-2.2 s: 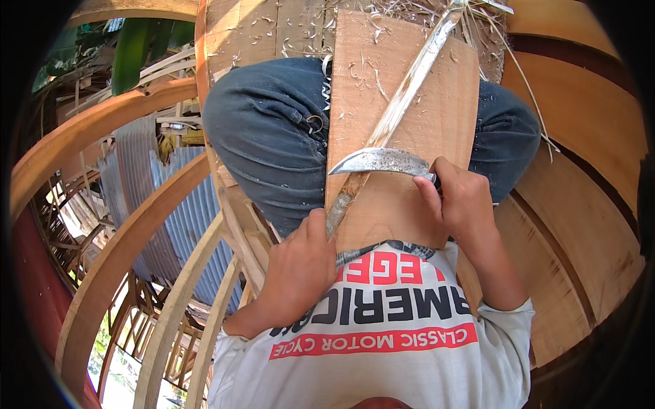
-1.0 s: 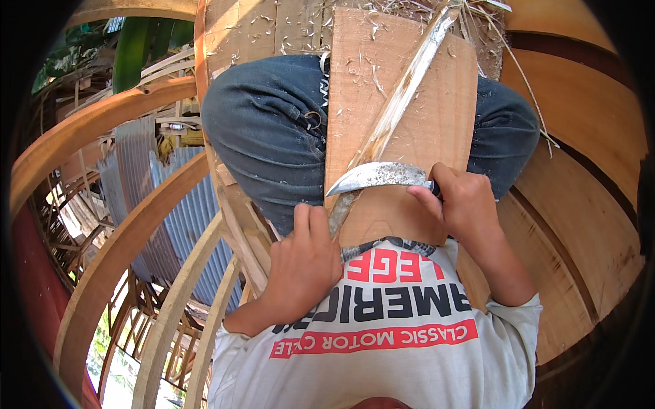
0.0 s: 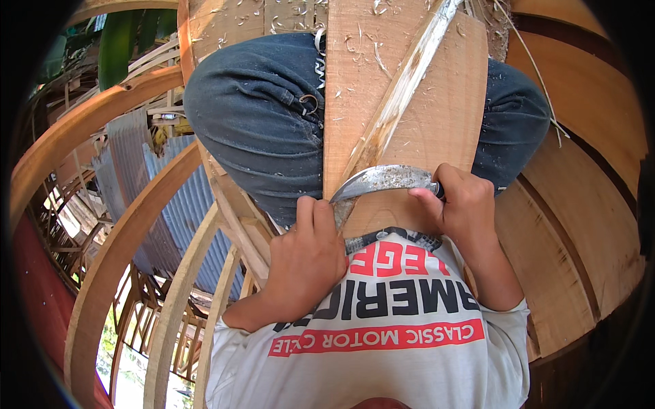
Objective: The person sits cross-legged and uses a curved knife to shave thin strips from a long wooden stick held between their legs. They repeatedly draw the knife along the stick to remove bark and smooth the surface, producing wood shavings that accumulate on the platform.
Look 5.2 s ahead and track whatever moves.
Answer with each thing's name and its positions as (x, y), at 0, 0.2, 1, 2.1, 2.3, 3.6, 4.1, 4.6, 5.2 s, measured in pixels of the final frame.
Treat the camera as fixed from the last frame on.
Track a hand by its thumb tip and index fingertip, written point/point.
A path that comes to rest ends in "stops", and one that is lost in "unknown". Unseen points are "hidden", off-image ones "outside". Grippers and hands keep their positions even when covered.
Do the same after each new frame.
curved knife: (397, 177) (405, 166) (430, 85) (454, 22) (446, 17) (435, 28) (423, 36) (447, 4) (417, 36)
long wooden stick: (403, 88) (408, 84) (405, 72) (404, 56) (401, 50) (390, 41) (402, 18) stops
left hand: (333, 235)/(324, 217) (331, 231)/(326, 217) (339, 219)/(328, 207) (339, 220)/(325, 205) (339, 216)/(323, 203) (329, 207)/(311, 191) (330, 213)/(311, 197) (329, 211)/(310, 195) (330, 205)/(309, 186)
right hand: (405, 192)/(443, 191) (410, 182)/(452, 180) (434, 103)/(477, 117) (460, 37)/(491, 62) (451, 39)/(481, 64) (453, 64)/(447, 59) (456, 94)/(439, 79) (465, 60)/(451, 51) (458, 70)/(446, 49)

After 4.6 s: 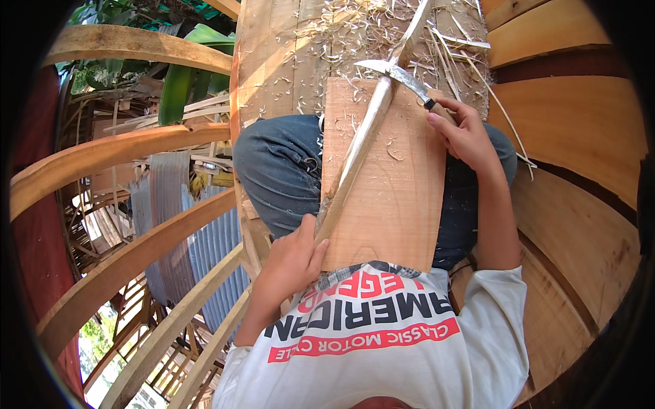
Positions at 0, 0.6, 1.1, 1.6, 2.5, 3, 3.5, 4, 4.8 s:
curved knife: (408, 82) (391, 112) (387, 123) (403, 87) (419, 75) (460, 54) (447, 63) (450, 64) (378, 182)
long wooden stick: (381, 100) (381, 99) (379, 101) (379, 100) (379, 98) (381, 95) (376, 96) (382, 89) (399, 102)
right hand: (424, 123)/(417, 119) (422, 133)/(416, 118) (415, 154)/(404, 141) (424, 127)/(422, 112) (433, 112)/(435, 92) (450, 94)/(451, 82) (449, 98)/(452, 88) (457, 96)/(449, 98) (392, 199)/(413, 206)

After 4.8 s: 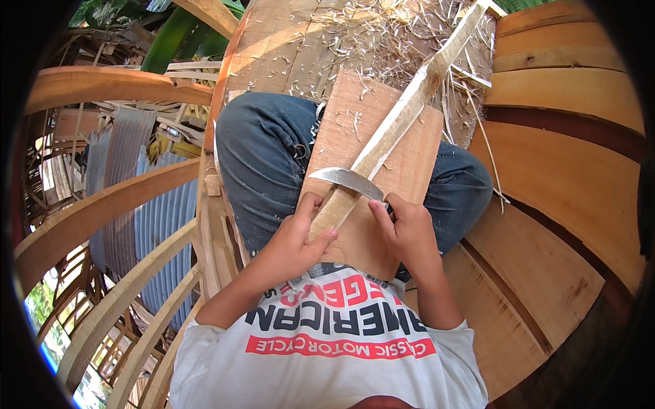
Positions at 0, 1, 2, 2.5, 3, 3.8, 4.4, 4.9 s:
curved knife: (360, 184) (398, 144) (417, 126) (439, 105) (403, 121) (466, 96) stops
long wooden stick: (403, 112) (399, 116) (392, 129) (396, 123) (394, 130) (407, 107) (407, 107) (402, 104)
left hand: (336, 229)/(327, 211) (339, 224)/(332, 205) (336, 227)/(329, 211) (338, 226)/(331, 210) (336, 231)/(330, 213) (342, 240)/(329, 198) (314, 238)/(336, 221) (294, 209)/(343, 216)
right hand: (372, 204)/(389, 215) (401, 161)/(428, 181) (423, 145)/(443, 171) (440, 116)/(462, 145) (417, 132)/(440, 157) (468, 109)/(473, 133) stops

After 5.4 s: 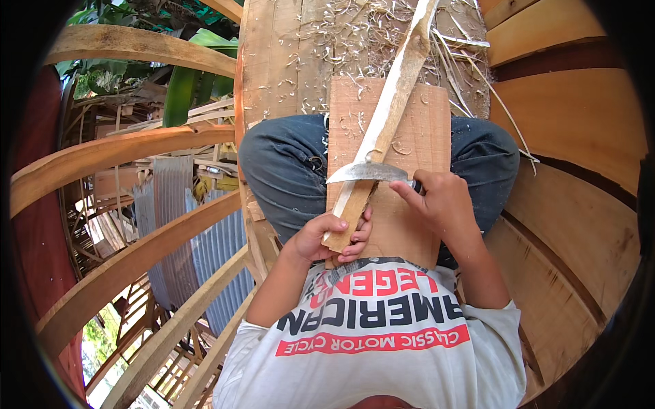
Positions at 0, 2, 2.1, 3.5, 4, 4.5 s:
curved knife: (379, 172) (415, 126) (427, 112) (400, 187) (408, 167) (418, 124)
long wooden stick: (393, 100) (402, 110) (399, 119) (406, 120) (405, 116) (407, 106)
left hand: (342, 225)/(368, 217) (357, 249)/(377, 226) (357, 250)/(377, 226) (366, 250)/(379, 226) (364, 246)/(378, 223) (368, 243)/(381, 221)
right hand: (391, 185)/(420, 192) (424, 137)/(458, 154) (433, 126)/(466, 147) (411, 188)/(447, 195) (411, 177)/(452, 178) (425, 135)/(461, 145)

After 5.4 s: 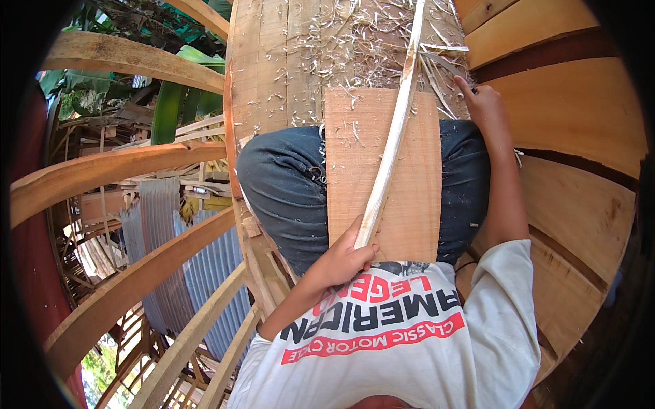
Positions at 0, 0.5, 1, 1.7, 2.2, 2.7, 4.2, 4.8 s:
curved knife: (448, 66) (424, 146) (426, 140) (367, 156) (424, 125) (459, 51) (364, 185) (368, 159)
long wooden stick: (402, 106) (392, 103) (407, 97) (381, 95) (353, 121) (369, 122) (365, 130) (358, 130)
left hand: (372, 252)/(379, 227) (368, 254)/(376, 220) (378, 278)/(395, 237) (334, 268)/(327, 240) (281, 290)/(265, 281) (256, 291)/(250, 272) (304, 276)/(298, 267) (305, 273)/(300, 267)
right hand: (450, 81)/(472, 104) (417, 167)/(434, 178) (401, 173)/(410, 182) (345, 200)/(365, 194) (405, 156)/(419, 163) (432, 56)/(446, 71) (374, 193)/(406, 188) (376, 171)/(411, 169)

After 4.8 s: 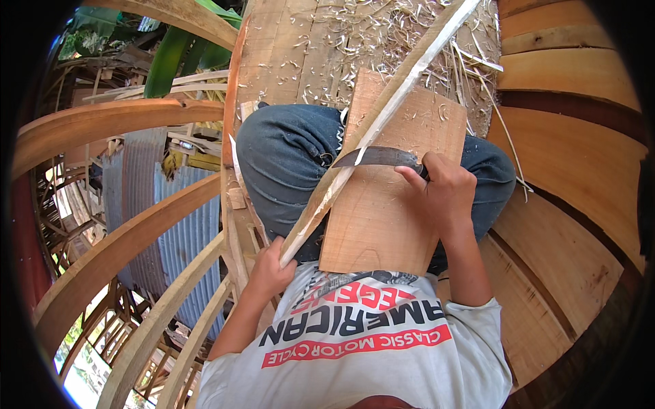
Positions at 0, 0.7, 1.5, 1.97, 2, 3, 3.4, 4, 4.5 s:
curved knife: (387, 156) (405, 180) (446, 144) (452, 134) (452, 134) (451, 133) (450, 131) (462, 131) (460, 126)
long wooden stick: (377, 119) (421, 131) (405, 147) (406, 146) (406, 145) (400, 141) (390, 143) (403, 145) (401, 143)
left hand: (290, 259)/(285, 251) (300, 281)/(297, 269) (307, 290)/(298, 273) (309, 290)/(300, 271) (309, 291)/(300, 272) (303, 288)/(302, 270) (302, 288)/(302, 270) (304, 284)/(299, 270) (303, 283)/(300, 269)
right hand: (393, 171)/(428, 177) (417, 199)/(441, 207) (446, 166)/(468, 186) (456, 150)/(478, 175) (456, 148)/(478, 174) (449, 171)/(450, 168) (447, 167)/(453, 162) (463, 165)/(459, 180) (453, 159)/(459, 166)

